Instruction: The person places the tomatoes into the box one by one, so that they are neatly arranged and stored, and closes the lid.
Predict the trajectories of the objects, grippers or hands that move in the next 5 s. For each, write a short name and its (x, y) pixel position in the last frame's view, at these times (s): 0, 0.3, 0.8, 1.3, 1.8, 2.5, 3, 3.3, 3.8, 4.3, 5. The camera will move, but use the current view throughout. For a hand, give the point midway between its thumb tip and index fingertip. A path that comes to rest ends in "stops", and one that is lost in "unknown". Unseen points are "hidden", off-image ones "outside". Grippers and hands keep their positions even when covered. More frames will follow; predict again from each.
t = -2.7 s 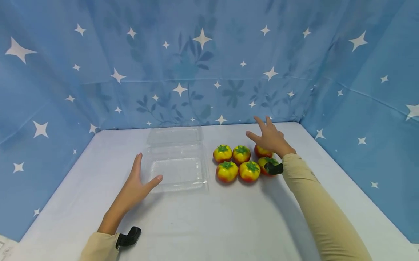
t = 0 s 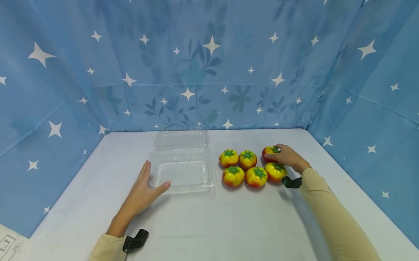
red and yellow tomato: (271, 154) (270, 147) (257, 141) (233, 141) (213, 145) (180, 150) (166, 157) (164, 161) stops
right hand: (273, 152) (273, 145) (259, 138) (235, 139) (214, 143) (181, 148) (168, 156) (166, 160) (167, 161) (168, 160) (181, 154)

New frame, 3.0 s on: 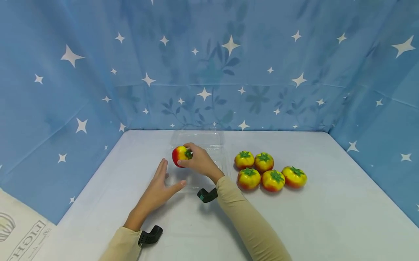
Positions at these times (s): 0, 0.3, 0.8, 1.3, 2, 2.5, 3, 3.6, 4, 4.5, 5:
right hand: (183, 155) (181, 159) (182, 160) (184, 159) (197, 154) (221, 154) (256, 156) (292, 165) (294, 173) (292, 176) (297, 171)

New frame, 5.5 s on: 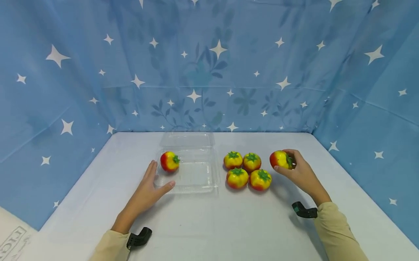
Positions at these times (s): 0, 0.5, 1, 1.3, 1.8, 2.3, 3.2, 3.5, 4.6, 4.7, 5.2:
red and yellow tomato: (282, 161) (251, 152) (207, 155) (186, 160) (171, 166) (167, 174) stops
right hand: (282, 159) (253, 149) (208, 152) (183, 157) (169, 166) (168, 171) (171, 170) (173, 169) (224, 146) (229, 148) (246, 158)

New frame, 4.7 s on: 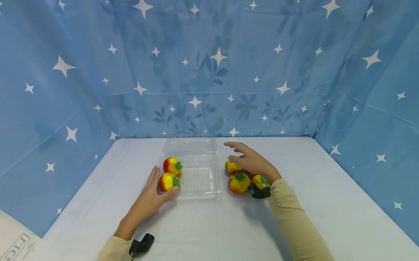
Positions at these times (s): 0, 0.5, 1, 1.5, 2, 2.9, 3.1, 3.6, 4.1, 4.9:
red and yellow tomato: (254, 166) (254, 166) (255, 167) (256, 160) (243, 154) (203, 156) (196, 157) (189, 165) stops
right hand: (230, 152) (247, 162) (253, 166) (255, 159) (242, 151) (205, 153) (197, 154) (191, 161) stops

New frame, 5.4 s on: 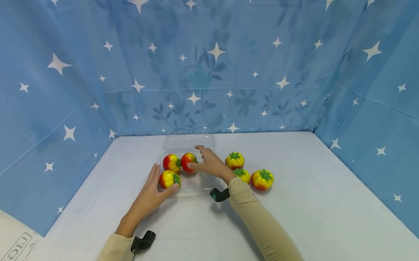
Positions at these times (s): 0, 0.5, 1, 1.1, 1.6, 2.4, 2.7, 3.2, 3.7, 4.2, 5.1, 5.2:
red and yellow tomato: (263, 180) (263, 180) (263, 180) (263, 180) (263, 180) (263, 180) (264, 178) (265, 170) (253, 159) (232, 155) (196, 169) (195, 171)
right hand: (195, 156) (201, 154) (229, 159) (234, 160) (252, 168) (260, 182) (261, 179) (264, 168) (253, 154) (233, 152) (196, 166) (194, 169)

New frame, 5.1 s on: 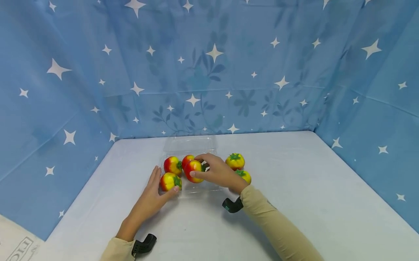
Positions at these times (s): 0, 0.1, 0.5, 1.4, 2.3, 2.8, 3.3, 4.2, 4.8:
red and yellow tomato: (194, 171) (193, 173) (190, 179) stops
right hand: (195, 167) (193, 170) (191, 178) (190, 181) (204, 162) (222, 151) (238, 152) (242, 159) (245, 157)

